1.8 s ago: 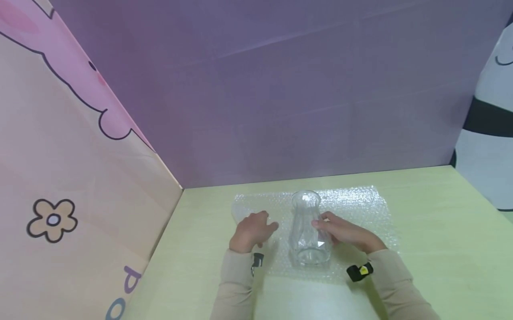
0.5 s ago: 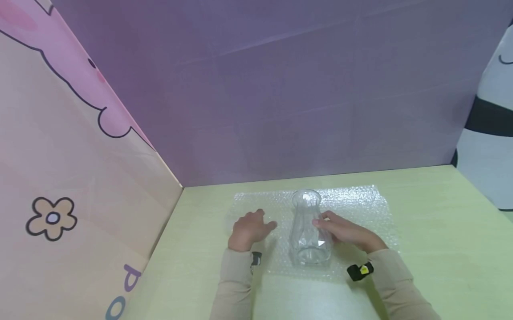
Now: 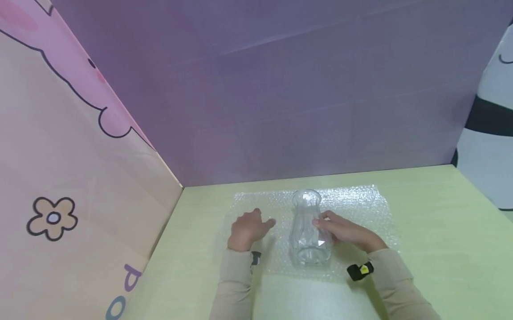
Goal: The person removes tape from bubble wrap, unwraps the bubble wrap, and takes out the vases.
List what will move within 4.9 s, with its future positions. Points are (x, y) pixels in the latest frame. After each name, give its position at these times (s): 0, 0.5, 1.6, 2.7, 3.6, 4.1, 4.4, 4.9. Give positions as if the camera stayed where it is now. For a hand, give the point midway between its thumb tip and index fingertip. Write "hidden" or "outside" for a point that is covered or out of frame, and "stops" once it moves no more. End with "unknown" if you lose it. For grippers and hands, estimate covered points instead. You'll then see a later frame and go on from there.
left hand: (267, 215) (274, 215) (284, 226) (285, 232) stops

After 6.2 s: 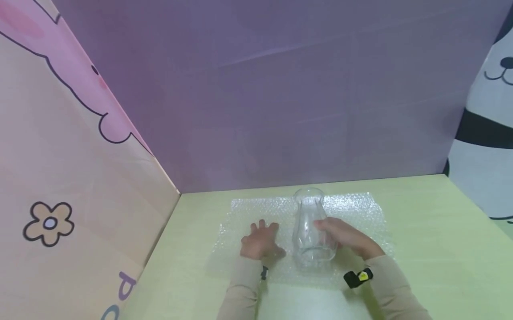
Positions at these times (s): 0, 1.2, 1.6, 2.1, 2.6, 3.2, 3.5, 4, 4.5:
clear glass vase: (313, 228) (321, 215) (322, 213) (323, 211) (332, 205) (335, 202) (338, 201) (341, 198) (345, 195)
right hand: (316, 221) (326, 212) (329, 211) (329, 209) (338, 208) (340, 209) (343, 207) (346, 205) (348, 202)

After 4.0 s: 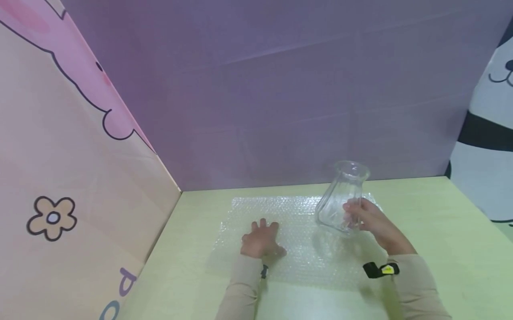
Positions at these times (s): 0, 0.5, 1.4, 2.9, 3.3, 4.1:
clear glass vase: (342, 198) (346, 196) (351, 194) (359, 192) (361, 191) (365, 191)
right hand: (347, 206) (349, 202) (353, 201) (359, 198) (362, 197) (366, 196)

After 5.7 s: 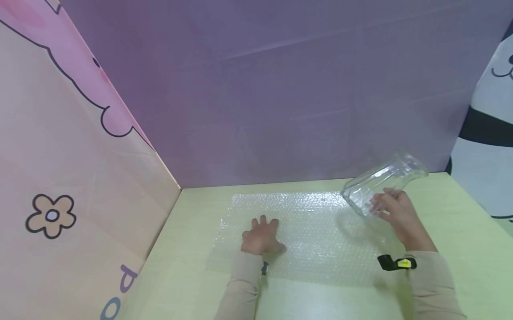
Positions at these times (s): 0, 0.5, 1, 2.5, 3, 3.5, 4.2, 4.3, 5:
clear glass vase: (381, 187) (386, 186) (391, 186) (410, 187) (415, 189) (419, 189) (421, 189) (422, 188) (427, 190)
right hand: (380, 191) (382, 193) (383, 196) (399, 195) (405, 195) (410, 194) (414, 194) (414, 193) (419, 195)

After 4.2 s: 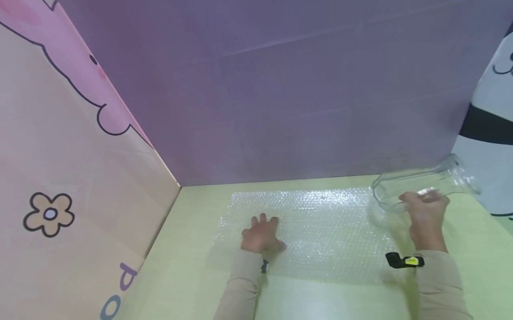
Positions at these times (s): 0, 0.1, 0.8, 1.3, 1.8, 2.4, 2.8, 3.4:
right hand: (414, 192) (414, 191) (419, 193) (421, 194) (425, 197) (422, 201) (422, 201) (418, 199)

